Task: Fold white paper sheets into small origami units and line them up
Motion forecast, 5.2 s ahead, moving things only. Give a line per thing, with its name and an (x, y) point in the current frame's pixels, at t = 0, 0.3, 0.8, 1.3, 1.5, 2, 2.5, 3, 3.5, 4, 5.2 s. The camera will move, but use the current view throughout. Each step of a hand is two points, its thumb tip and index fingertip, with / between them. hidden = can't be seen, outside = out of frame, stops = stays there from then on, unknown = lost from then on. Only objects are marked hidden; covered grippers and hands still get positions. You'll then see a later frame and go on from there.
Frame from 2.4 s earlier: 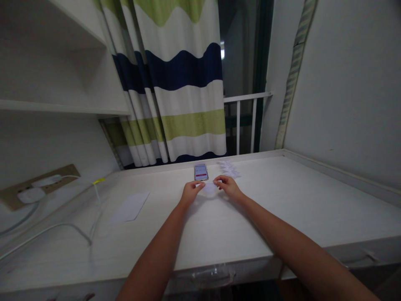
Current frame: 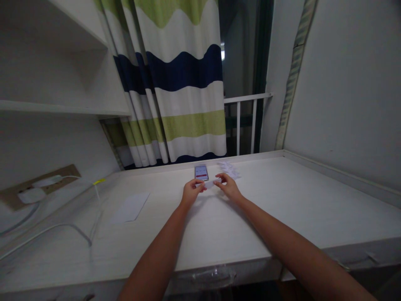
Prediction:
folded white paper: (209, 185) (210, 183) (210, 186) (209, 189) (209, 189) (209, 189) (212, 190) (216, 191) (218, 190) (211, 192) (212, 187)
left hand: (206, 184)/(204, 184) (208, 186)/(206, 185) (213, 191)/(208, 190) (212, 191)/(208, 191) (212, 192)/(208, 192) (212, 191)/(207, 192) (212, 192)/(208, 193) (215, 195)/(212, 194) (216, 195)/(212, 194) (207, 190)/(212, 185) (208, 187)/(210, 182)
right hand: (214, 182)/(216, 178) (212, 184)/(215, 189) (211, 186)/(212, 184) (210, 188)/(209, 187) (209, 188)/(208, 187) (209, 188)/(208, 185) (214, 189)/(214, 186) (215, 190)/(214, 187) (215, 188)/(216, 186) (213, 188)/(212, 186) (215, 185)/(214, 180)

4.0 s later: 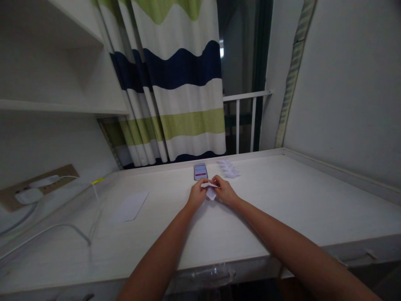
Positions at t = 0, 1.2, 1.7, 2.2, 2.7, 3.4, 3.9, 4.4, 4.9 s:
folded white paper: (211, 191) (211, 185) (210, 187) (210, 187) (211, 189) (211, 190) (207, 183) stops

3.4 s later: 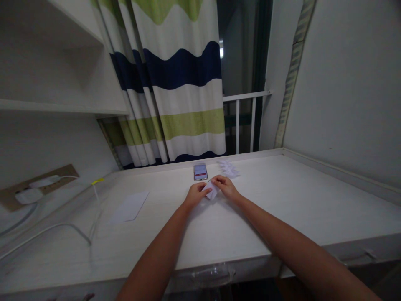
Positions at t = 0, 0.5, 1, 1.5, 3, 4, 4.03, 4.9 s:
folded white paper: (211, 190) (207, 182) (204, 181) (205, 182) (207, 186) (208, 191) stops
left hand: (213, 190)/(211, 190) (210, 188)/(209, 183) (208, 186)/(206, 183) (209, 188)/(206, 183) (202, 186)/(208, 183) (207, 187)/(208, 183) (206, 188)/(208, 183) (209, 188)/(208, 185)

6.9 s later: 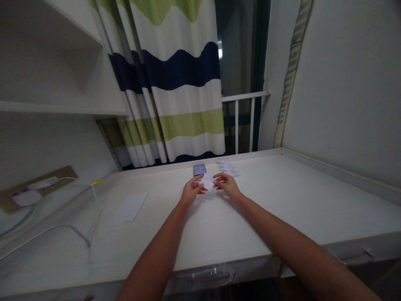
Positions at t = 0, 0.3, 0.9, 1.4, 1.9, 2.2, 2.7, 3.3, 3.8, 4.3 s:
left hand: (206, 184)/(203, 176) (206, 184)/(204, 179) (209, 188)/(207, 183) (207, 187)/(208, 184) (205, 188)/(206, 185) (205, 185)/(205, 185) (206, 186)/(203, 184) stops
right hand: (213, 182)/(214, 178) (213, 183)/(214, 180) (211, 187)/(211, 184) (212, 187)/(209, 183) (214, 188)/(208, 185) (214, 188)/(208, 185) (212, 184)/(210, 178) (212, 182)/(211, 181) stops

